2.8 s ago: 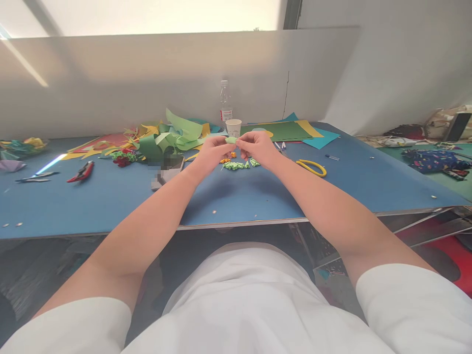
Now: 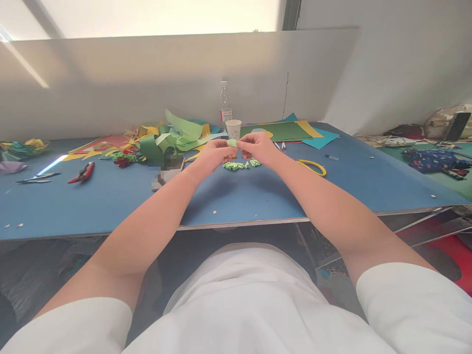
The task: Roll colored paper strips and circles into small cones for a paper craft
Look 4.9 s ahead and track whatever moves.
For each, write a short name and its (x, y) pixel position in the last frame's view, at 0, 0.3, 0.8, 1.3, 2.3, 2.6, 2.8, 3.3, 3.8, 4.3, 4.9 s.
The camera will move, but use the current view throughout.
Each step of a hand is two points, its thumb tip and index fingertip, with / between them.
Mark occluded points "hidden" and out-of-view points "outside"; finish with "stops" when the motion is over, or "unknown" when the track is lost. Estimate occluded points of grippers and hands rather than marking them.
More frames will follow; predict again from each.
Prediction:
right hand: (231, 145)/(239, 151) (228, 143)/(239, 150) (230, 145)/(240, 150) (228, 144)/(239, 150) (231, 148)/(237, 139) stops

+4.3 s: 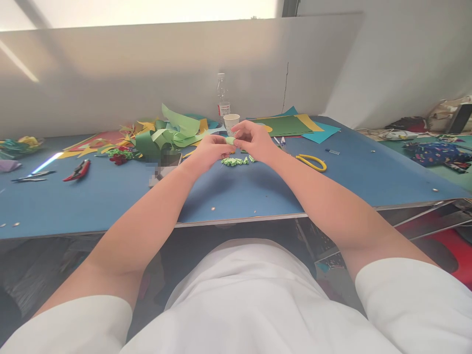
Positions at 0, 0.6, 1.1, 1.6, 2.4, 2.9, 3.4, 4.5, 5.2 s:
left hand: (237, 150)/(221, 151) (237, 153)/(224, 152) (239, 152)/(225, 151) (240, 152)/(226, 151) (238, 151)/(228, 150) (236, 151)/(227, 151) (240, 151)/(229, 152) (237, 146)/(230, 143) (238, 146)/(232, 144)
right hand: (231, 145)/(233, 134) (231, 147)/(234, 137) (231, 145)/(249, 135) (233, 145)/(249, 135) (227, 144)/(246, 136) (227, 143)/(239, 135) (227, 144)/(243, 137) (230, 140)/(238, 143) (227, 139)/(239, 142)

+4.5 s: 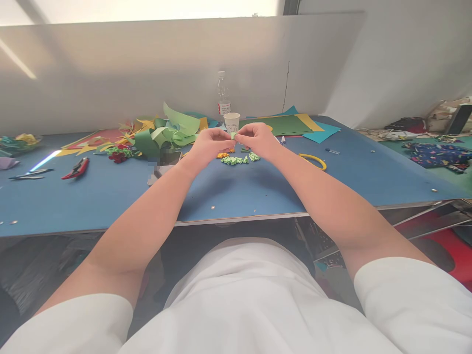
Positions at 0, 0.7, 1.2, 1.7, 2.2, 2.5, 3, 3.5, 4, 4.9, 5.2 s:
smartphone: (164, 170) (164, 170) (164, 170) (164, 170) (164, 170) (164, 170) (164, 170) (164, 170) (164, 170) (177, 153) (182, 151)
left hand: (238, 145)/(230, 141) (238, 145)/(232, 143) (239, 146)/(230, 145) (239, 145)/(228, 146) (238, 146)/(231, 147) (237, 147)/(232, 148) (241, 148)/(232, 149) (239, 151)/(234, 151) (180, 137)/(171, 135) (193, 159)/(175, 123) (198, 157)/(179, 121)

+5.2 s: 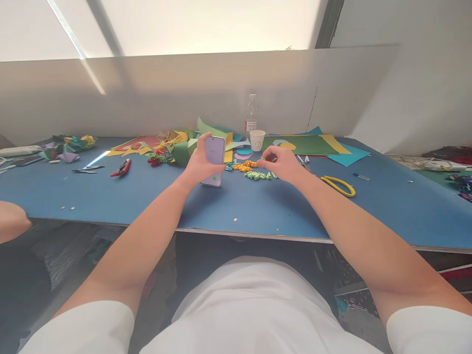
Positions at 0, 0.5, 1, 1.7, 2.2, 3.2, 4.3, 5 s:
smartphone: (213, 162) (210, 163) (213, 167) (220, 168) (220, 167) (216, 175) (207, 181) (206, 179)
left hand: (225, 169)/(213, 135) (225, 168)/(209, 138) (217, 147)/(209, 141) (215, 141)/(214, 142) (216, 141)/(215, 143) (218, 149)/(210, 151) (208, 163)/(203, 165) (263, 158)/(257, 160)
right hand: (256, 163)/(265, 164) (256, 162)/(264, 163) (254, 165)/(262, 165) (226, 199)/(218, 186) (227, 185)/(226, 164) (245, 174)/(245, 183) (249, 170)/(241, 171) (254, 152)/(254, 148)

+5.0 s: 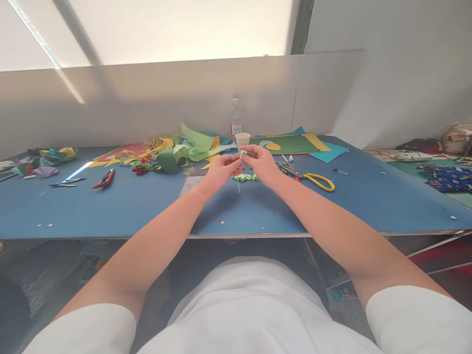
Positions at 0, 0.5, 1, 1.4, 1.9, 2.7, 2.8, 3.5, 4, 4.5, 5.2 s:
light green paper piece: (243, 154) (240, 159) (239, 162) (239, 159) (239, 160) (239, 161) (239, 160) (242, 163) (244, 165) hidden hidden
thin metal rolling needle: (239, 184) (238, 185) (237, 185) (237, 186) (234, 183) hidden hidden hidden (239, 168) (233, 161) (232, 161)
left hand: (247, 159)/(243, 161) (242, 165)/(238, 165) (240, 167)/(238, 170) (243, 170)/(242, 168) (244, 169)/(241, 172) (238, 166)/(239, 169) (239, 166)/(241, 169) (241, 169)/(241, 174) (242, 170)/(244, 173) (233, 166)/(230, 171) (231, 166)/(227, 170)
right hand: (238, 154)/(238, 149) (241, 161)/(237, 157) (242, 164)/(240, 160) (239, 163)/(243, 164) (238, 164)/(244, 164) (243, 162)/(241, 159) (242, 161)/(241, 158) (238, 164)/(244, 162) (247, 164)/(248, 166) (259, 172)/(258, 172) (262, 174)/(258, 175)

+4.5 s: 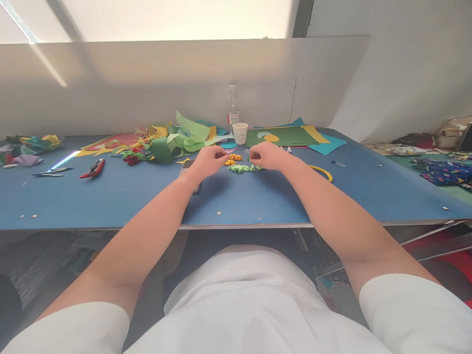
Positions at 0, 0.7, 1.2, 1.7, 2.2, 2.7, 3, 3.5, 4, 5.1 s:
thin metal rolling needle: (229, 152) (228, 153) (221, 170) (214, 186) hidden hidden hidden hidden (216, 184) (215, 179)
blue paper circle: (228, 145) (228, 145) (228, 145) (228, 145) hidden hidden hidden hidden (227, 139) (241, 168)
blue paper circle: hidden hidden hidden hidden hidden hidden hidden hidden (232, 142) (264, 173)
left hand: (230, 158)/(226, 163) (228, 158)/(223, 162) (233, 174)/(230, 174) (234, 176)/(230, 178) (234, 177)/(231, 177) (234, 177)/(231, 176) (234, 178)/(232, 176) (234, 177)/(230, 176) (231, 170)/(227, 168) (237, 169)/(234, 165)
right hand: (256, 164)/(255, 165) (259, 166)/(255, 167) (250, 159)/(249, 160) (223, 145)/(227, 143) (230, 145)/(226, 138) (222, 149)/(229, 146) (224, 148)/(229, 146) (229, 146)/(228, 145) (230, 135)/(234, 138) (262, 179)/(262, 171)

